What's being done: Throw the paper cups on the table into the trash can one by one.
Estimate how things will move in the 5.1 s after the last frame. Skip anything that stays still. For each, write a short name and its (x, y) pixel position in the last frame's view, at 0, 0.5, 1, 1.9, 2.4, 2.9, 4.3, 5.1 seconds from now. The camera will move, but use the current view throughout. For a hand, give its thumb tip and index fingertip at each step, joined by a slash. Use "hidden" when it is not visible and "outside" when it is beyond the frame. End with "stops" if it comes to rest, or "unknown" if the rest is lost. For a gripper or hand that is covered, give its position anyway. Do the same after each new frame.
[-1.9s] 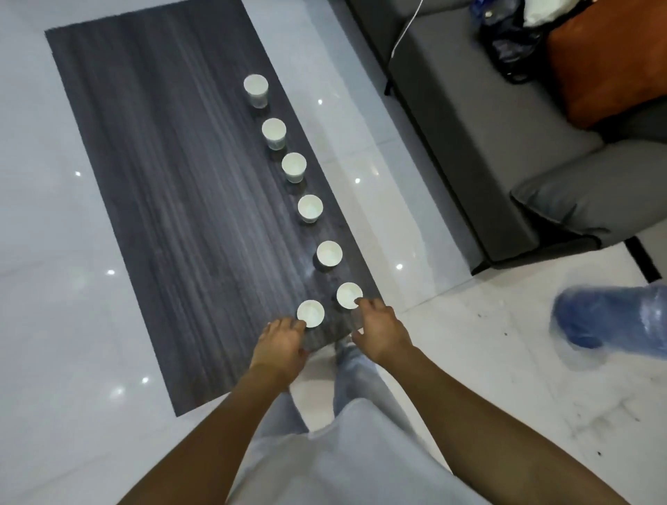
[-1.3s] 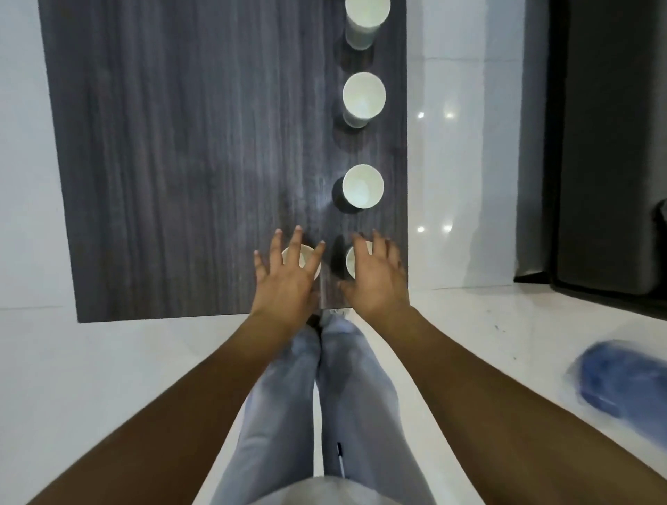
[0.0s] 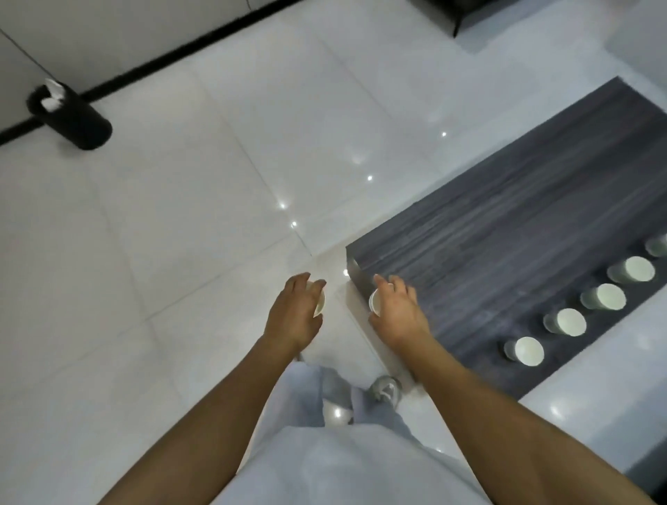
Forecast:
white paper cup: (316, 302) (129, 284) (43, 211) outside outside outside (19, 88) (47, 104)
white paper cup: (378, 302) (170, 264) (81, 187) outside outside outside (44, 108) hidden
left hand: (321, 312)/(322, 277) (135, 288)/(128, 259) (49, 211)/(39, 192) outside outside outside (21, 90)/(25, 82) (46, 107)/(56, 101)
right hand: (373, 310)/(378, 272) (167, 273)/(160, 240) (83, 194)/(65, 172) outside outside outside (36, 110)/(50, 100) (62, 98)/(73, 93)

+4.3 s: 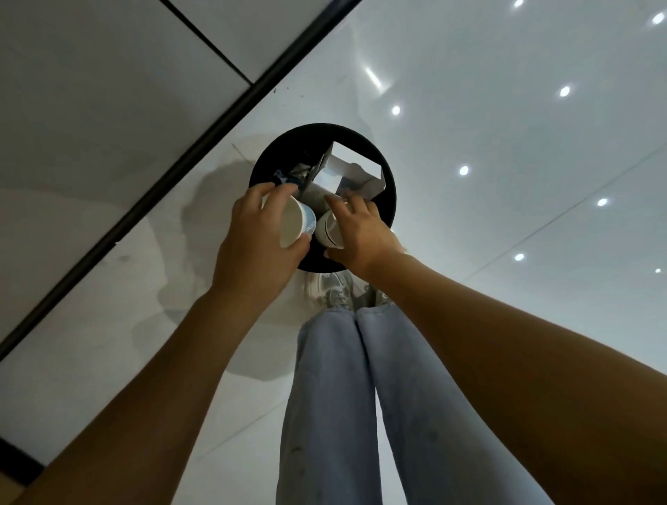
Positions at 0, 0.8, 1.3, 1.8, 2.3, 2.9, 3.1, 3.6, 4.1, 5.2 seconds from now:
white paper cup: (294, 222) (347, 224) (352, 229) (352, 229) hidden hidden hidden hidden hidden hidden
left hand: (307, 232)/(292, 182) (357, 243)/(365, 202) (419, 289)/(432, 226) unknown
right hand: (327, 252)/(330, 193) (445, 230)/(456, 186) (520, 308)/(536, 246) unknown

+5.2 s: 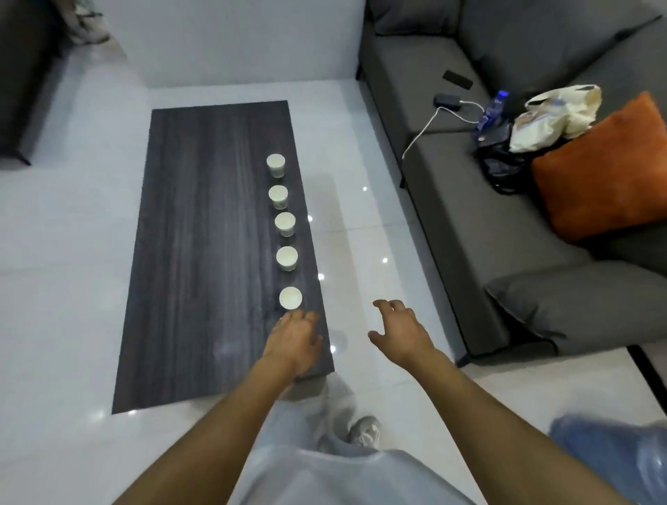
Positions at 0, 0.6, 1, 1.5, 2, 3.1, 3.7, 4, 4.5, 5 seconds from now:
white paper cup: (291, 299) (291, 299) (291, 299) (291, 300) (298, 313) (241, 491) outside outside outside outside
white paper cup: (287, 258) (287, 258) (287, 258) (287, 261) (296, 272) (249, 412) outside outside outside outside
left hand: (317, 334)/(313, 317) (279, 287)/(270, 279) (275, 282)/(263, 278) (292, 280)/(275, 279) (302, 304)/(286, 292) (246, 493)/(208, 494) outside outside outside unknown
right hand: (371, 327)/(377, 297) (320, 268)/(318, 247) (295, 249)/(287, 234) (285, 263)/(270, 247) (292, 273)/(275, 263) (254, 430)/(211, 427) outside outside outside outside

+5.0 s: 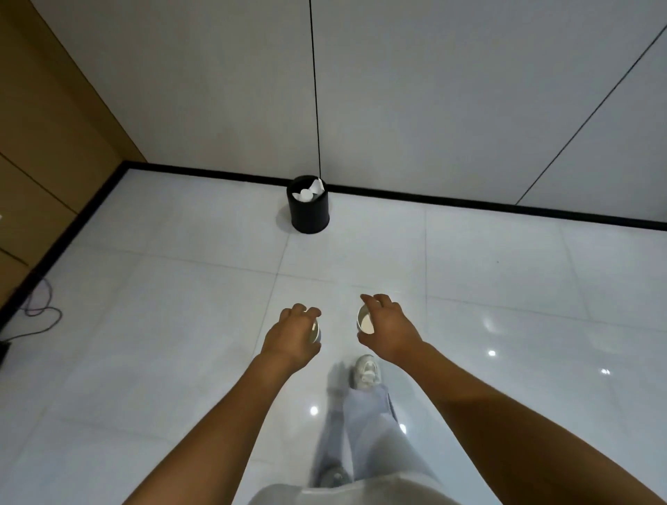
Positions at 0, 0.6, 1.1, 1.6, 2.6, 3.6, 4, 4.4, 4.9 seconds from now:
white paper cup: (313, 331) (301, 182) (273, 127) (285, 110) (301, 148) (310, 180) (307, 190) (308, 191) hidden
white paper cup: (366, 321) (342, 177) (309, 133) (316, 121) (310, 169) hidden hidden hidden hidden
left hand: (317, 335)/(318, 306) (304, 187)/(302, 173) (277, 132)/(278, 123) (287, 115)/(292, 108) (299, 153)/(309, 151) (308, 184)/(320, 183) (303, 194)/(315, 196) (302, 195)/(316, 195) (303, 146)/(312, 150)
right hand: (359, 330)/(364, 292) (338, 184)/(340, 163) (304, 137)/(313, 127) (309, 123)/(321, 120) (306, 170)/(318, 173) (307, 193)/(320, 194) (313, 200)/(325, 201) (308, 200)/(319, 202) (306, 152)/(320, 157)

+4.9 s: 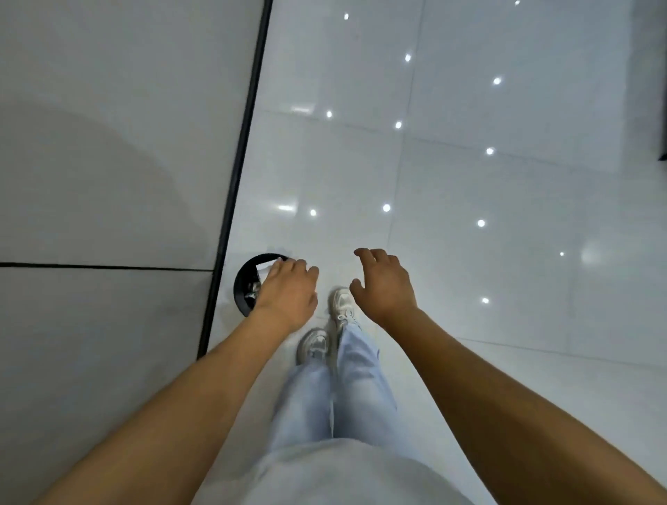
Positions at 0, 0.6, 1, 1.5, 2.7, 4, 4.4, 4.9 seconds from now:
left hand: (315, 288)/(313, 267) (638, 313)/(629, 270) outside outside outside outside outside outside
right hand: (357, 277)/(358, 247) outside outside outside outside outside outside outside

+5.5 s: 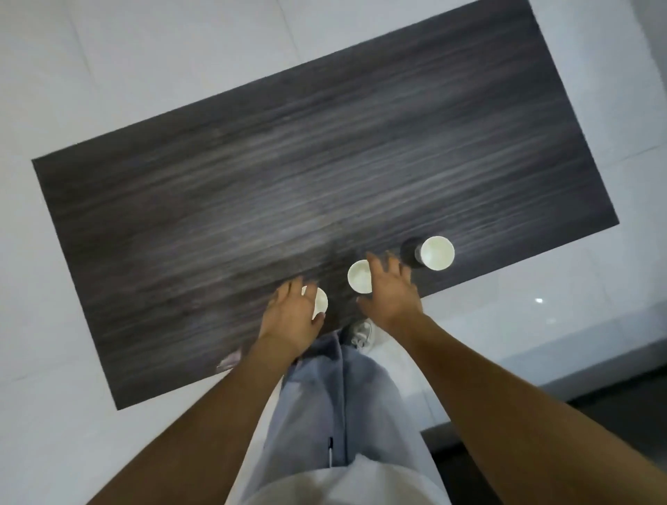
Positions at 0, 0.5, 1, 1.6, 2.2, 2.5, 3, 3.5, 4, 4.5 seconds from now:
white paper cup: (313, 302) (314, 309) (274, 342) (87, 497) outside outside outside outside outside outside
white paper cup: (364, 277) (364, 287) (334, 301) (160, 408) outside outside outside outside outside outside
left hand: (322, 309)/(314, 277) (314, 311)/(321, 283) (277, 368)/(263, 323) outside outside outside outside outside outside outside
right hand: (361, 296)/(370, 252) (354, 298)/(350, 266) (330, 338)/(314, 292) outside/(68, 456) outside outside outside outside outside outside

